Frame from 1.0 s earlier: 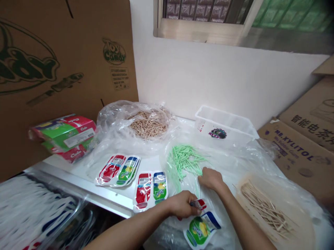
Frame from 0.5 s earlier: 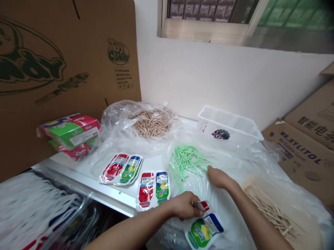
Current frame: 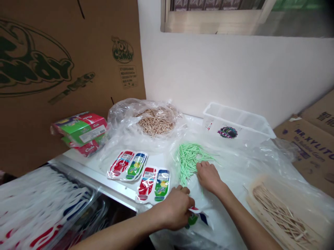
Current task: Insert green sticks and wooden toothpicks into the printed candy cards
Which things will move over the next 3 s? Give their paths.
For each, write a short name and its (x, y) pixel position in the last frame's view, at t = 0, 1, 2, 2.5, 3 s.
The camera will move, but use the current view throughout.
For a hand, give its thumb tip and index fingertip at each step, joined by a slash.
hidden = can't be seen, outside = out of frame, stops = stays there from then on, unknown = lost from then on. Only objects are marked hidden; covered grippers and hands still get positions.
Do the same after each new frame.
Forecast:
red and green printed candy pouch: (194, 197) (173, 160) (173, 144) (170, 138) (177, 145)
clear plastic bag of green sticks: (193, 165) (198, 161) (200, 164) (201, 167) hidden
right hand: (198, 171)/(197, 170) (176, 170)/(172, 162) (202, 173)/(195, 167) (190, 155)/(191, 154) unknown

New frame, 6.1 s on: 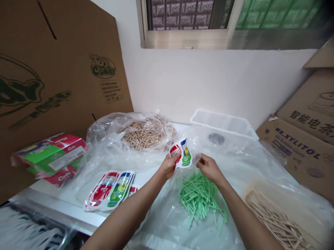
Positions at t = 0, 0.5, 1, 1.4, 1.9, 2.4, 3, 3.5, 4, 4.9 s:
red and green printed candy pouch: (181, 153) (182, 153) (155, 136) (148, 137) (152, 148) (150, 147) (171, 180) (171, 182) (180, 186) (198, 166)
clear plastic bag of green sticks: (200, 194) (201, 197) (199, 195) (209, 199) (211, 208) (212, 203) (216, 206) (214, 211) (217, 208) (217, 208)
left hand: (182, 151)/(185, 152) (180, 147)/(183, 146) (154, 136)/(154, 134) (147, 136)/(148, 132) (147, 145)/(148, 145) (153, 157)/(154, 163) (170, 174)/(171, 181) (168, 174)/(169, 183) (178, 179)/(179, 182) (198, 166)/(200, 171)
right hand: (197, 161)/(195, 162) (193, 157)/(194, 154) (177, 182)/(177, 180) (184, 186)/(183, 182) (195, 187)/(192, 186) (204, 208)/(202, 190) (200, 199)/(195, 192) (201, 189)/(197, 189) (209, 206)/(217, 205) (225, 194)/(215, 190)

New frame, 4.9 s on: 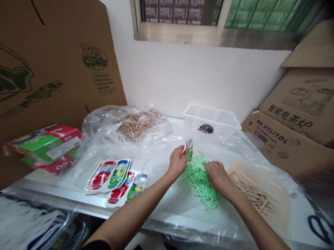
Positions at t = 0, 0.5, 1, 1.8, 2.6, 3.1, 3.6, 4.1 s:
red and green printed candy pouch: (188, 151) (193, 151) (188, 151) (187, 173) (188, 178) (186, 184) (186, 187) (187, 187)
small bunch of green sticks: (205, 164) (207, 161) (204, 172) (204, 179) (205, 178) (200, 182) (204, 180) (198, 185)
left hand: (188, 150)/(190, 155) (190, 151)/(193, 152) (186, 151)/(188, 156) (190, 170)/(185, 170) (190, 179)/(190, 182) (191, 185)/(190, 187) (191, 186)/(189, 189) (191, 188)/(189, 190)
right hand: (210, 173)/(202, 171) (205, 160)/(201, 164) (203, 172)/(200, 175) (205, 185)/(202, 185) (208, 186)/(207, 188) (206, 190)/(206, 192) (206, 188)/(205, 189) (205, 194)/(204, 195)

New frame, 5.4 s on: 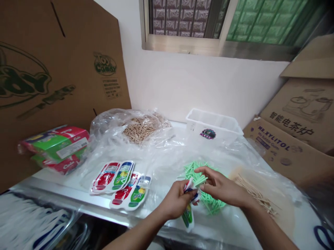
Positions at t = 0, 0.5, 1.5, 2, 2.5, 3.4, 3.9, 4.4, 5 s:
red and green printed candy pouch: (189, 203) (192, 208) (192, 207) (192, 209) (192, 210) (171, 194) (180, 189) (185, 188) (198, 190)
single green stick: hidden hidden hidden hidden hidden hidden (192, 178) (198, 182) hidden
left hand: (202, 192)/(202, 197) (198, 189)/(200, 195) (198, 190)/(200, 196) (198, 191)/(203, 201) (199, 196)/(200, 200) (179, 185)/(172, 190) (189, 188)/(179, 189) (196, 194)/(187, 192) (202, 191)/(203, 188)
right hand: (202, 188)/(194, 177) (201, 185)/(205, 195) (198, 180)/(199, 186) (198, 180)/(197, 181) (204, 180)/(196, 176) (189, 170)/(187, 171) (199, 171)/(197, 168) (208, 176)/(204, 173) (215, 188)/(209, 184)

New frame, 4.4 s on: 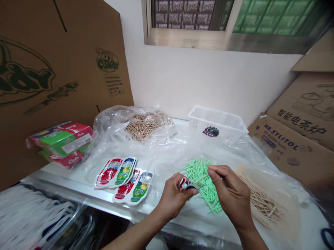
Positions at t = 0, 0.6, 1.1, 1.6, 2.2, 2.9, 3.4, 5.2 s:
red and green printed candy pouch: (186, 185) (200, 188) (206, 187) (204, 185) (237, 154) (249, 153) (250, 153) (217, 192)
small bunch of wooden toothpicks: hidden hidden hidden hidden (245, 170) (269, 176) (278, 179) hidden
left hand: (197, 191)/(189, 189) (204, 189)/(205, 185) (210, 186)/(213, 188) (206, 181)/(210, 183) (234, 158)/(240, 154) (247, 155)/(252, 157) (249, 152)/(252, 154) (212, 193)/(214, 190)
right hand: (210, 174)/(206, 171) (218, 186)/(211, 181) (254, 188)/(252, 184) (252, 183)/(250, 184) (252, 177)/(248, 180) (274, 169)/(271, 169) (287, 170)/(282, 172) (226, 187)/(208, 167)

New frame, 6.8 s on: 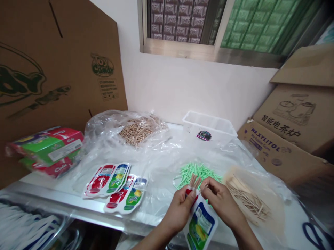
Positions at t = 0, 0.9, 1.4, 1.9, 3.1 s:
red and green printed candy pouch: (198, 220) (200, 224) (201, 227) (201, 227) (178, 190)
small bunch of wooden toothpicks: (195, 183) (193, 186) (195, 188) (196, 198) (172, 182)
right hand: (202, 188)/(202, 192) (200, 187)/(200, 192) (201, 189)/(201, 192) (199, 192)/(198, 197) (196, 192)/(195, 192)

